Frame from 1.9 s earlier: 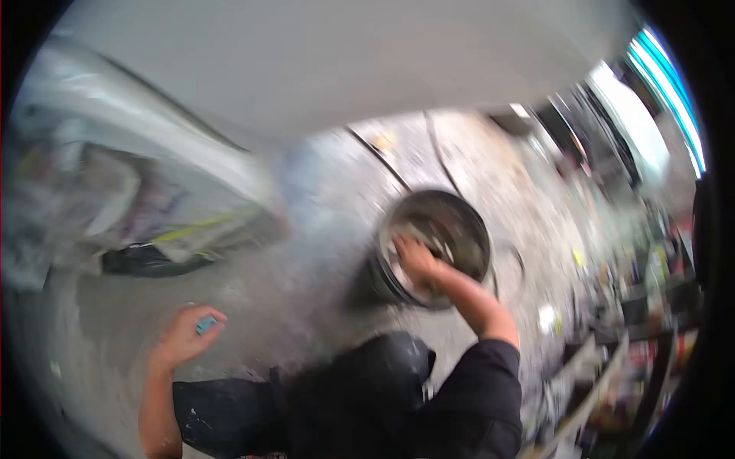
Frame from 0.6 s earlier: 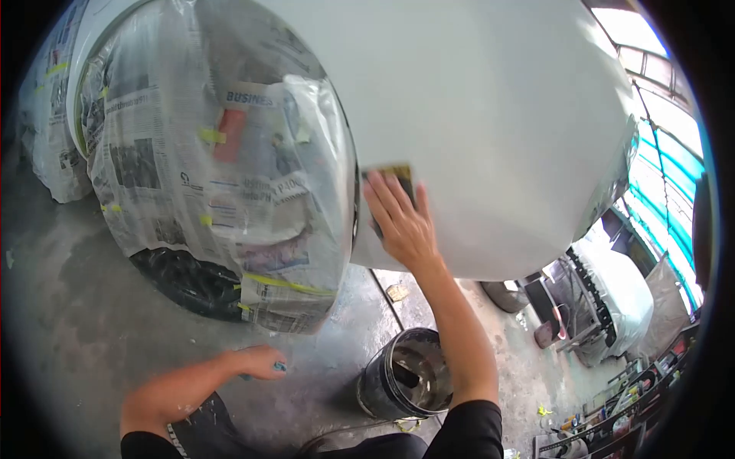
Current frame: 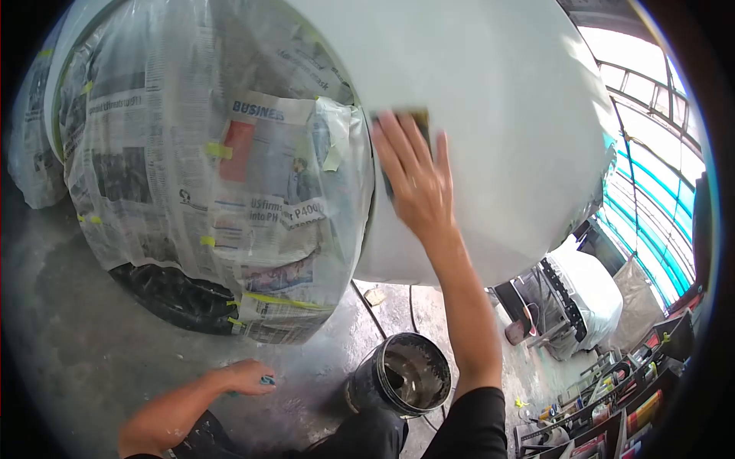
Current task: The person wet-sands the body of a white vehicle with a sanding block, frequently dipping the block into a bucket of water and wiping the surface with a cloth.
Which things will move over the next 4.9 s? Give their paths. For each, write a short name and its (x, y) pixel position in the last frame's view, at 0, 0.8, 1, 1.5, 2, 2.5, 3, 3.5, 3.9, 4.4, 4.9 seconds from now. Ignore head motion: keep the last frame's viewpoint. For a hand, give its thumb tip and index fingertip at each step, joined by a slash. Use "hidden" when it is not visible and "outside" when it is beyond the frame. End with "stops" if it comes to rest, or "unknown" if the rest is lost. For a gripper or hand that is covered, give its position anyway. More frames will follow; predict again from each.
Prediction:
black and yellow sanding block: (402, 143) (391, 103) (395, 113) (404, 134) (400, 226) (401, 163) (397, 68) (402, 101) (412, 153) (391, 229) (381, 274)
right hand: (394, 159)/(379, 127) (378, 124)/(364, 89) (383, 128)/(368, 95) (393, 151)/(379, 117) (378, 242)/(381, 217) (370, 182)/(378, 148) (354, 94)/(379, 45) (368, 132)/(379, 85) (377, 183)/(388, 147) (366, 249)/(372, 224) (363, 286)/(364, 268)

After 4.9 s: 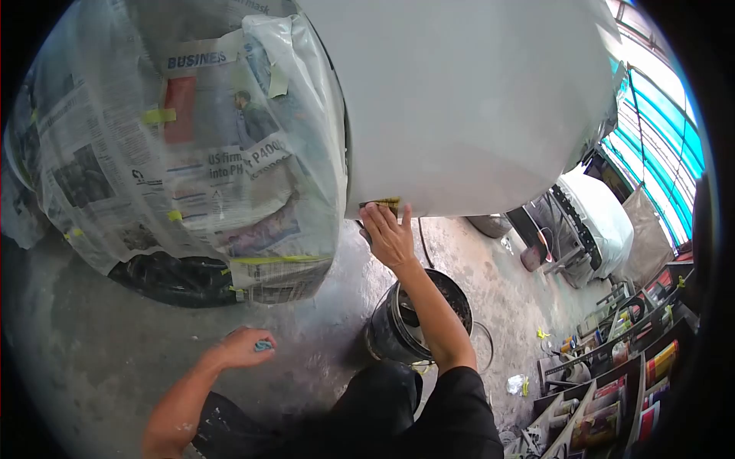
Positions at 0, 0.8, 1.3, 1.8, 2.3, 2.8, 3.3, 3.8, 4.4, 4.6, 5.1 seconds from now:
black and yellow sanding block: (379, 213) (386, 207) (392, 54) outside outside outside outside outside outside outside outside
blue cloth: (263, 345) (268, 341) (274, 343) (287, 343) (283, 345) (280, 346) (278, 349) (265, 347) (263, 344) (264, 347) (274, 344)
left hand: (274, 354)/(272, 344) (278, 350)/(279, 340) (282, 353)/(283, 345) (294, 354)/(297, 346) (290, 355)/(293, 348) (288, 357)/(290, 349) (284, 360)/(287, 351) (272, 359)/(275, 349) (270, 357)/(275, 345) (273, 358)/(276, 347) (283, 356)/(285, 344)
right hand: (361, 230)/(358, 209) (361, 218)/(372, 192) (331, 89)/(364, 35) outside outside outside (151, 6)/outside (281, 36)/outside outside outside (258, 7)/outside

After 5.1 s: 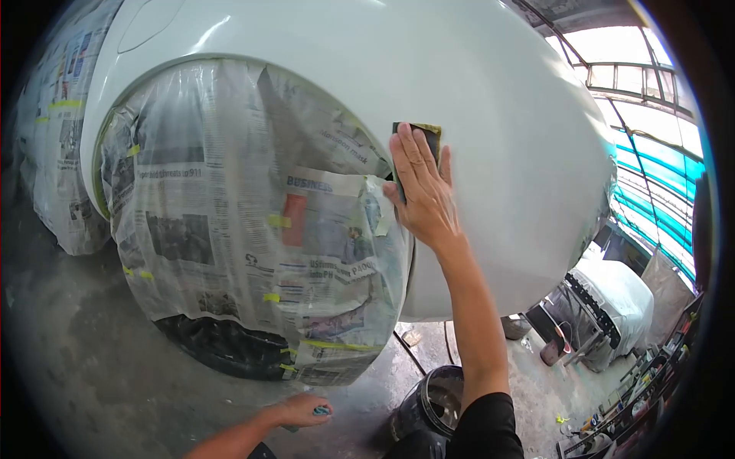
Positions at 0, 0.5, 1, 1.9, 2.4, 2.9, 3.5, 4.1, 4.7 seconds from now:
black and yellow sanding block: (416, 149) (433, 253) (423, 312) (415, 310) (425, 282) (445, 295) (431, 405) (446, 358) (469, 209)
blue cloth: (320, 410) (312, 405) (314, 406) (307, 408) (308, 407) (309, 404) (299, 404) (289, 397) (318, 399)
left hand: (328, 419)/(329, 411) (320, 413)/(320, 406) (322, 414)/(322, 408) (316, 415)/(315, 409) (317, 414)/(317, 407) (316, 411)/(316, 407) (308, 410)/(307, 404) (299, 404)/(295, 397) (326, 406)/(326, 399)
right hand: (380, 177)/(390, 134) (408, 275)/(412, 246) (408, 320)/(406, 305) (405, 317)/(399, 304) (408, 290)/(410, 271) (430, 305)/(435, 284) (414, 417)/(413, 403) (396, 393)/(391, 387) (473, 237)/(470, 209)

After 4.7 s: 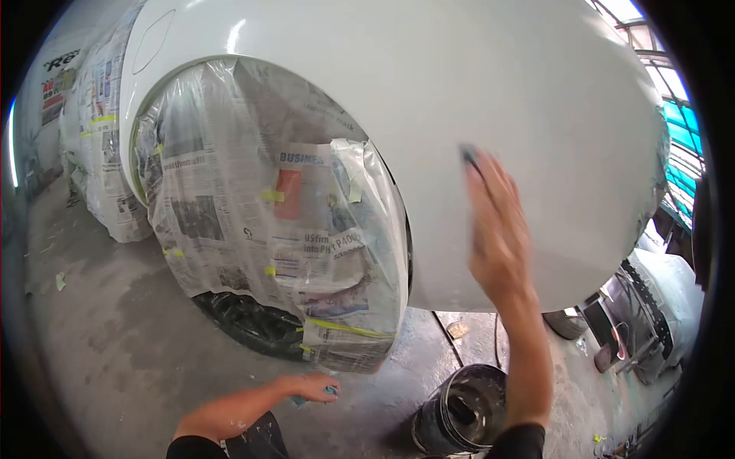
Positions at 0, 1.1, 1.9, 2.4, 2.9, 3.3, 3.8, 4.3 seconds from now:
black and yellow sanding block: (474, 166) (254, 61) (251, 56) (212, 54) (247, 28) (433, 189) (444, 205) (380, 123)
blue cloth: (328, 391) (321, 398) (325, 396) (325, 395) (322, 391) (307, 389) (316, 394) (322, 393)
left hand: (334, 400)/(337, 392) (325, 407)/(330, 404) (324, 405)/(332, 399) (327, 404)/(334, 397) (324, 401)/(331, 394) (311, 400)/(316, 394) (319, 402)/(324, 396) (324, 403)/(329, 397)
right hand: (487, 207)/(472, 165) (243, 98)/(244, 60) (223, 90)/(232, 58) (192, 88)/(204, 54) (218, 60)/(233, 27) (397, 205)/(423, 176) (404, 226)/(428, 196) (366, 157)/(356, 119)

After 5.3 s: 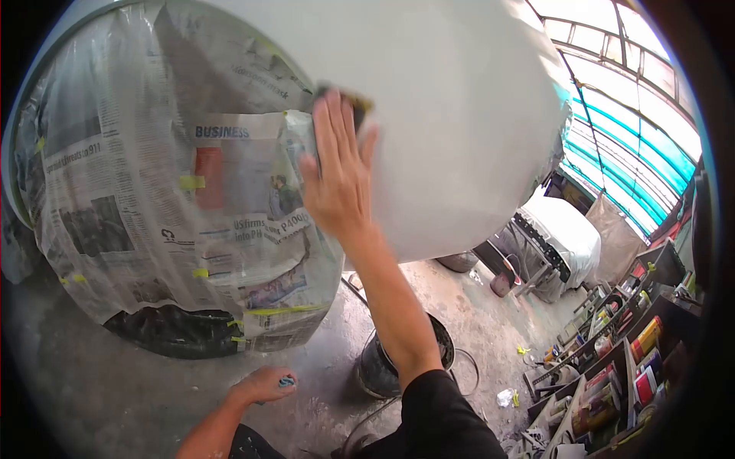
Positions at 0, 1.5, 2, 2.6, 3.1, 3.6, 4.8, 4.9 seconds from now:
black and yellow sanding block: (341, 117) (376, 117) outside outside (412, 252) (438, 333) hidden hidden
blue cloth: (286, 381) (284, 377) (289, 376) (279, 372) (263, 382) (368, 359) hidden hidden
left hand: (294, 391)/(294, 382) (291, 387)/(290, 378) (295, 383)/(294, 375) (290, 377)/(288, 368) (277, 386)/(273, 377) (375, 365)/(373, 341) (360, 400)/(357, 395) (363, 402)/(361, 399)
right hand: (302, 155)/(323, 105) (327, 157)/(350, 116) (212, 38)/outside (137, 27)/outside (394, 275)/(404, 249) (437, 337)/(439, 329) (420, 388)/(415, 383) (421, 384)/(417, 380)

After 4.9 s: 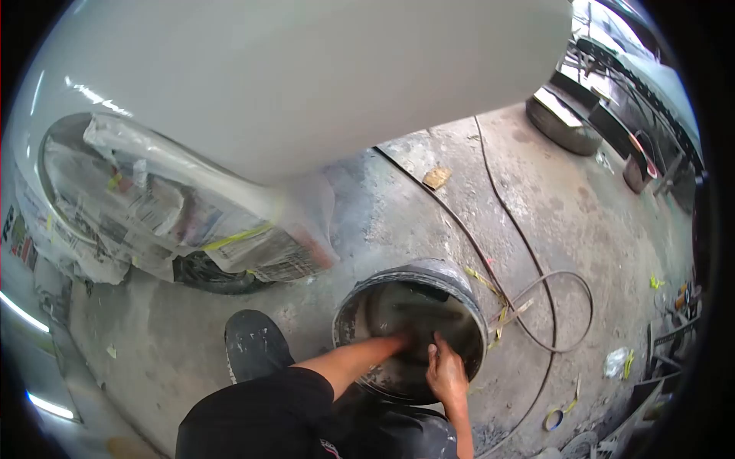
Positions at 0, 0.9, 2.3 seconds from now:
blue cloth: hidden (277, 45) (159, 57)
left hand: (416, 342)/(418, 337) (266, 78)/(299, 50) (144, 73)/(147, 65)
right hand: (433, 347)/(439, 337) (450, 299)/(460, 290) (441, 281)/(442, 264)

